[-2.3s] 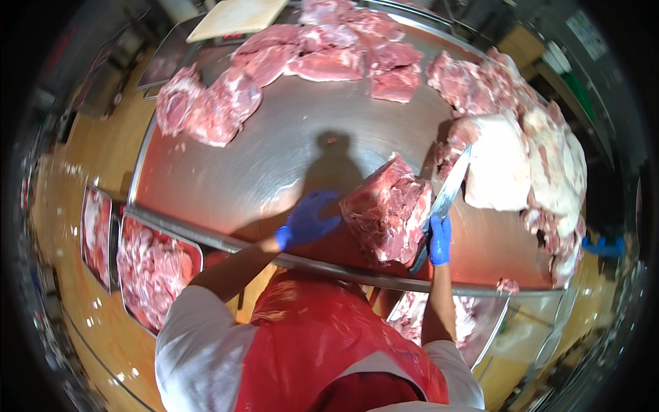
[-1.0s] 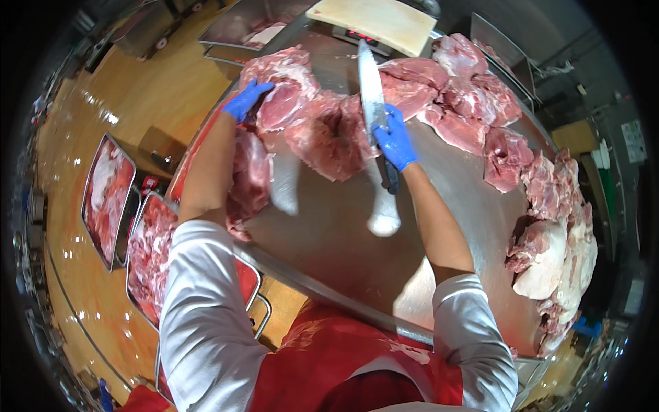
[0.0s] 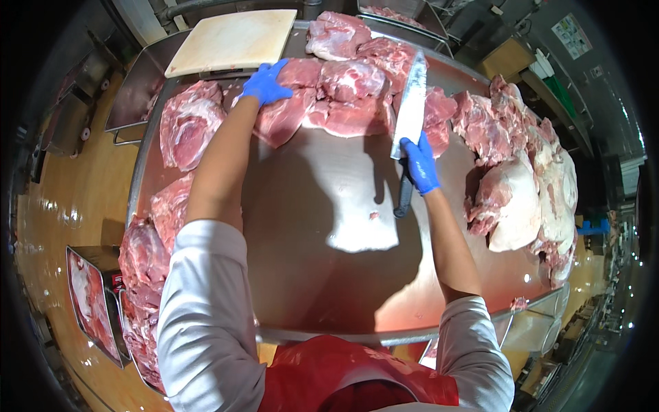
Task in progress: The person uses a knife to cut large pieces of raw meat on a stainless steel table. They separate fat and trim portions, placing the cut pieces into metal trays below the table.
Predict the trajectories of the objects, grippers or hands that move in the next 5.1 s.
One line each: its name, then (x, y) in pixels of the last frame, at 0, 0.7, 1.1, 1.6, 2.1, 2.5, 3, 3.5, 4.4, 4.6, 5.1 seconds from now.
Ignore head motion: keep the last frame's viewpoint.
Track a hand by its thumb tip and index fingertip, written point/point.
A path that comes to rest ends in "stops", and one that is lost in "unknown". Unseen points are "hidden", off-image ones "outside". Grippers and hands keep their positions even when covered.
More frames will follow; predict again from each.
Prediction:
large black-handled knife: (410, 129) (427, 75) (438, 99) (425, 123) (405, 154) (411, 174) (420, 184) (416, 191) (413, 151) (439, 231) (522, 276)
flat lean meat slab: (285, 105) (262, 177) (262, 179) (262, 147) (247, 160) (247, 160) (247, 160) (279, 142) (284, 140) stops
folded lean meat cut: (437, 119) (437, 119) (417, 124) (399, 148) (375, 186) (375, 200) (382, 208) (384, 212) (381, 159) (408, 145) (408, 145)
large fat-covered pork leg: (506, 204) (506, 204) (506, 204) (506, 204) (506, 204) (506, 204) (506, 204) (506, 204) (506, 204) (506, 204) (509, 218)
left hand: (292, 95)/(285, 60) (248, 186)/(231, 153) (254, 182)/(237, 148) (264, 137)/(254, 111) (244, 284)/(239, 279) (293, 271)/(290, 258) (218, 183)/(200, 159) (294, 110)/(282, 83) (301, 251)/(304, 242) (307, 273)/(310, 264) (510, 200)/(515, 175)
right hand: (403, 142)/(404, 130) (416, 83)/(417, 80) (433, 94)/(429, 96) (421, 125)/(418, 126) (401, 161)/(401, 156) (406, 179)/(406, 170) (412, 188)/(419, 175) (408, 200)/(419, 185) (406, 156)/(406, 152) (433, 238)/(427, 228) (517, 277)/(512, 278)

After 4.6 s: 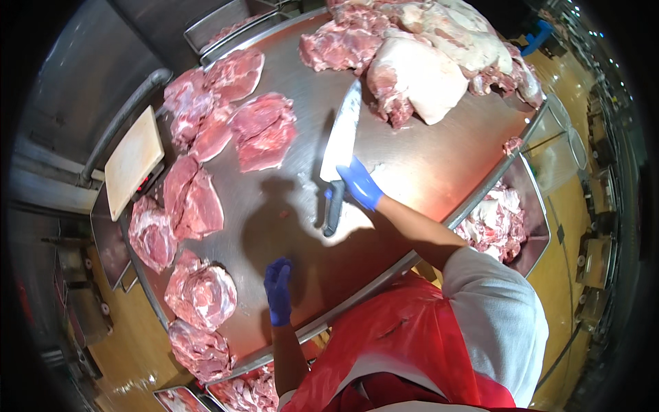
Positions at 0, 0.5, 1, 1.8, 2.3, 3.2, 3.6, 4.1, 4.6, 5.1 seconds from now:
large black-handled knife: (339, 154) (479, 117) (475, 105) (401, 118) (437, 149) (437, 133) (395, 100) (400, 98) (408, 97) (370, 83)
large fat-covered pork leg: (415, 78) (425, 84) (387, 94) (395, 185) (384, 198) (336, 162) (344, 168) (357, 167) (360, 163) (359, 155)
left hand: (286, 268)/(285, 260) (403, 73)/(387, 53) (358, 62)/(361, 64) (353, 226)/(338, 220) (365, 202)/(362, 196) (353, 257)/(341, 243) (306, 143)/(289, 123) (354, 190)/(347, 170) (343, 131)/(331, 120) (367, 146)/(355, 148)
right hand: (337, 164)/(330, 161) (475, 123)/(472, 127) (471, 112)/(469, 116) (413, 133)/(411, 124) (437, 163)/(439, 164) (436, 144)/(435, 144) (392, 103)/(395, 101) (399, 106)/(401, 105) (400, 107)/(411, 102) (377, 90)/(379, 88)

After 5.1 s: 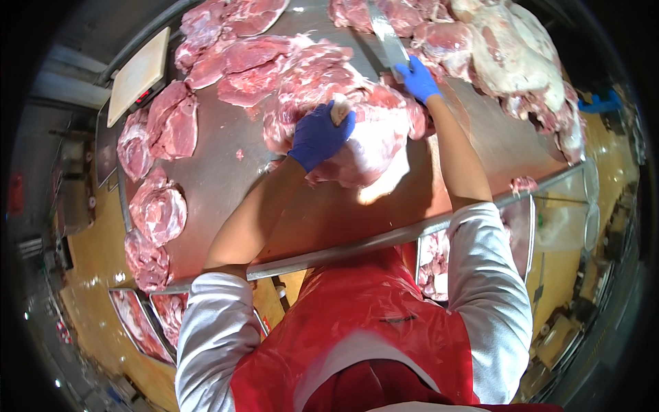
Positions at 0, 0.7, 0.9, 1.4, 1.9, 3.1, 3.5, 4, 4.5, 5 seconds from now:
large black-handled knife: (393, 54) (441, 148) (419, 116) (392, 152) (400, 226) (350, 139) (309, 180) (314, 173) (321, 169) (349, 206)
large fat-covered pork leg: (345, 122) (369, 126) (376, 126) (364, 129) (367, 123) (340, 119) (324, 122) (325, 123) (328, 119) (322, 124)
long meat strip: hidden hidden hidden hidden hidden (314, 141) (298, 161) (274, 194) (259, 212) (259, 212)
left hand: (350, 115)/(339, 113) (369, 125)/(365, 120) (367, 136)/(367, 132) (342, 121)/(340, 119) (329, 103)/(319, 98) (282, 120)/(283, 123) (249, 171)/(247, 171) (218, 213)/(215, 208) (313, 157)/(312, 162) (297, 166)/(296, 161)
right hand: (397, 64)/(404, 62) (435, 164)/(432, 161) (419, 133)/(418, 126) (394, 172)/(401, 141) (413, 251)/(417, 222) (348, 141)/(377, 108) (322, 221)/(317, 183) (347, 204)/(325, 177) (331, 194)/(331, 163) (348, 209)/(337, 186)

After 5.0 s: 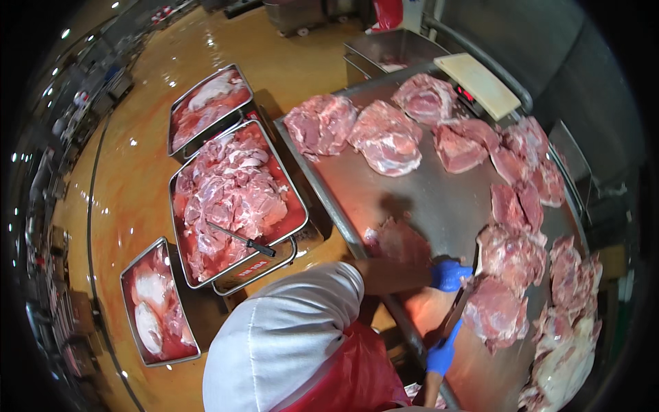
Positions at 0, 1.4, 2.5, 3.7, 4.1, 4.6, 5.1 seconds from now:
large black-handled knife: (449, 324) outside (527, 339) (509, 309) (499, 315) (481, 323) (509, 308)
large fat-covered pork leg: (505, 283) (510, 310) (513, 299) (515, 300) (512, 303) (502, 305) (513, 299)
left hand: (466, 273)/(469, 271) (446, 393)/(463, 390) (492, 292)/(508, 282) (487, 300)/(498, 286) (488, 299)/(501, 289) (478, 307)/(488, 310) (485, 306)/(504, 310)
right hand: (446, 325)/(463, 310) outside (525, 338)/(524, 336) (505, 311)/(522, 302) (485, 319)/(507, 311) (456, 331)/(482, 326) (497, 311)/(510, 311)

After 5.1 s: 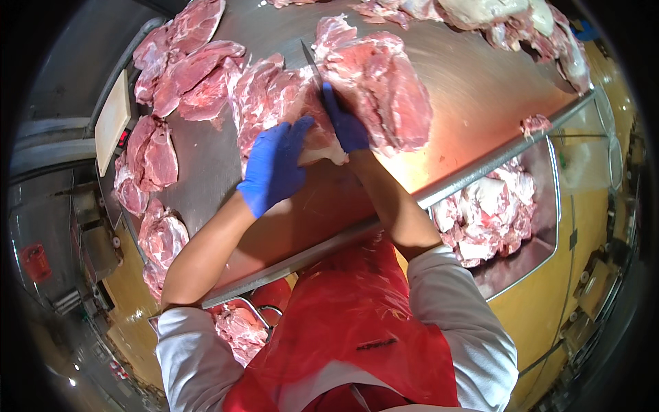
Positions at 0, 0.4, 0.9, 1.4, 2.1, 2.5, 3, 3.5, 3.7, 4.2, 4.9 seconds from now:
large black-handled knife: (322, 91) (369, 181) (317, 135) (308, 137) (232, 186) (228, 181) (231, 212) (254, 268) (258, 230) (277, 281) (296, 183)
large fat-covered pork leg: (286, 111) (268, 148) (276, 159) (274, 162) (298, 163) (277, 168) (235, 180) (222, 215) (226, 227) (226, 227) (244, 218)
broad oval meat portion: (383, 89) (295, 78) stops
ragged fatty meat trimming: hidden hidden hidden hidden (236, 190) (227, 215) (188, 213) (172, 215) (147, 223) (203, 104) hidden
left hand: (295, 162)/(304, 124) (286, 209)/(295, 183) (322, 216)/(325, 194) (302, 217)/(303, 204) (224, 177)/(222, 175) (211, 184)/(211, 182) (172, 189)/(170, 187) (140, 192)/(143, 183) (120, 196)/(124, 194) (316, 190)/(325, 153) (228, 222)/(218, 213)
right hand: (323, 113)/(328, 87) (376, 187)/(374, 190) (307, 115)/(313, 129) (313, 129)/(312, 147) (238, 200)/(236, 172) (233, 194)/(228, 164) (234, 217)/(221, 192) (273, 276)/(249, 252) (258, 241)/(246, 217) (233, 261)/(226, 238) (294, 197)/(297, 166)

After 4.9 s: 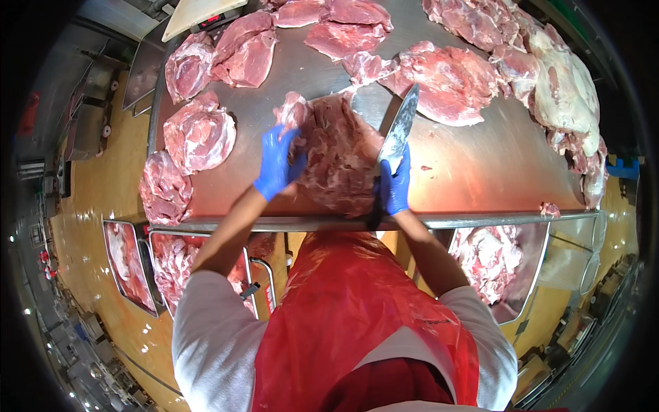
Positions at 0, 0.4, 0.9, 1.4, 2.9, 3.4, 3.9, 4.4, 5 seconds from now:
large black-handled knife: (392, 152) (402, 81) (426, 95) (321, 174) (366, 136) (337, 113) (350, 152) (427, 138) (251, 122)
large fat-covered pork leg: (336, 152) (352, 118) (380, 121) (371, 126) (399, 113) (391, 130) (387, 134) (365, 130) (320, 129)
small meat trimming: hidden hidden hidden (311, 125) (331, 122) (316, 115) (499, 257) hidden hidden
left hand: (307, 147)/(304, 133) (358, 156)/(355, 153) (330, 113)/(336, 108) (335, 104)/(334, 98) (324, 136)/(328, 133) (328, 128)/(330, 127) (461, 255)/(480, 242) (359, 128)/(350, 107) (327, 207)/(323, 199)
right hand: (384, 162)/(401, 140) (406, 93)/(406, 67) (425, 108)/(437, 85) (324, 168)/(342, 138) (368, 143)/(389, 116) (320, 143)/(330, 123) (362, 187)/(371, 176) (420, 152)/(428, 144) (259, 107)/(259, 123)

